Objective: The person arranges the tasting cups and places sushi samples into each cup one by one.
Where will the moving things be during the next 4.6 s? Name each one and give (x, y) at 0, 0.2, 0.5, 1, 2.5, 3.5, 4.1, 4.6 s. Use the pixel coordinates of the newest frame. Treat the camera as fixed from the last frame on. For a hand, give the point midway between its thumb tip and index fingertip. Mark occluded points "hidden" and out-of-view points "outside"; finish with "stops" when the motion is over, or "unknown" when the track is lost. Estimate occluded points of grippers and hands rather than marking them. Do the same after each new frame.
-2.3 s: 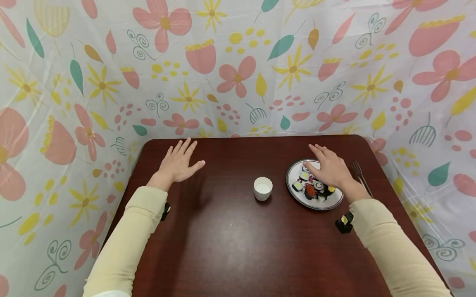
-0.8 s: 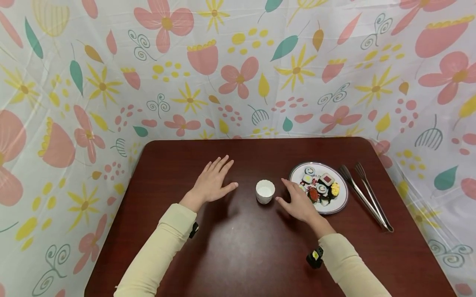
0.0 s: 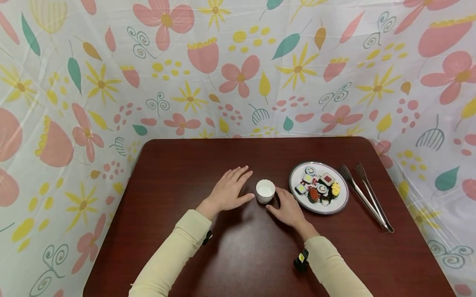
white paper cup: (266, 189) (266, 189) (264, 189) (259, 187) (258, 188) (258, 189) (260, 185) (248, 174)
left hand: (261, 183) (262, 186) (263, 187) (263, 188) (265, 198) (264, 197) (264, 192) (252, 181)
right hand: (278, 196) (276, 196) (273, 194) (268, 193) (266, 195) stops

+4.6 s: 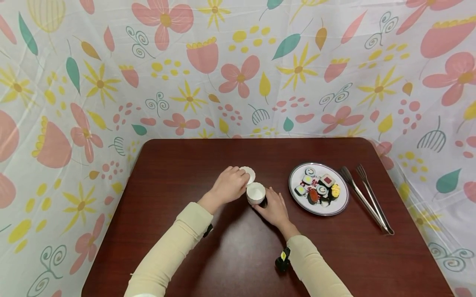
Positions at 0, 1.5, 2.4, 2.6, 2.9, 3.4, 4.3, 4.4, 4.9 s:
white paper cup: (247, 176) (192, 172) (191, 174) (189, 174) stops
left hand: (252, 182) (202, 179) (201, 178) (204, 176) (213, 175) (237, 180) (265, 198) stops

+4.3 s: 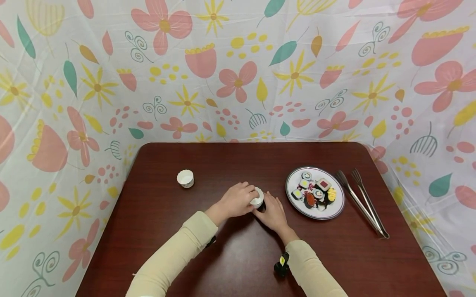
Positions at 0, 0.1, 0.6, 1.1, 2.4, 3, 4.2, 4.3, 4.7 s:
white paper cup: (256, 196) (256, 196) (257, 197) (256, 197) (240, 178) (228, 177) (214, 178) stops
left hand: (262, 202) (263, 203) (262, 205) (263, 204) (246, 184) (233, 182) (222, 183) stops

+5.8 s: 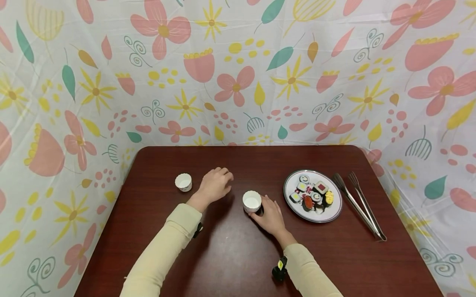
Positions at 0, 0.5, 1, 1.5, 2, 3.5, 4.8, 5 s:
white paper cup: (251, 200) (251, 200) (254, 200) (254, 200) (254, 200) (254, 196) (242, 176) (241, 177)
left hand: (239, 183) (257, 197) (261, 207) (258, 208) (258, 208) (260, 203) (251, 180) (250, 181)

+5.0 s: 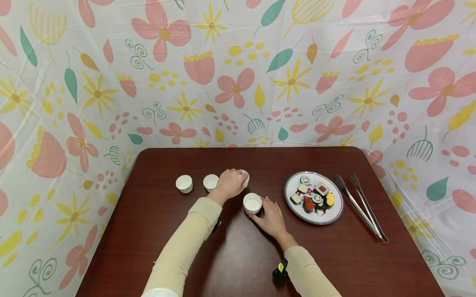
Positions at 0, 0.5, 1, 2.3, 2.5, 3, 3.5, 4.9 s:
stack of white paper cups: (252, 205) (253, 205) (252, 205) (255, 206) (256, 206) (256, 207) (256, 208) (262, 210)
white paper cup: (252, 202) (252, 202) (252, 202) (252, 202) (254, 202) (254, 202) (255, 200) (258, 184)
left hand: (250, 183) (251, 185) (251, 188) (262, 208) (260, 209) (259, 211) (261, 207) (263, 190)
right hand: (261, 206) (261, 206) (261, 206) (262, 206) (261, 206) (261, 205) (262, 207) (270, 211)

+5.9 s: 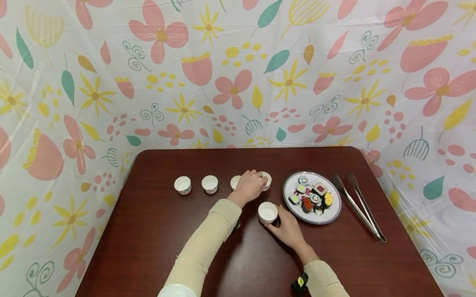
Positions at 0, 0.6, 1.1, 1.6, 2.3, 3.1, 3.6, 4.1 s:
left hand: (270, 186) (272, 187) (272, 186) (270, 185) (271, 191) (277, 214) stops

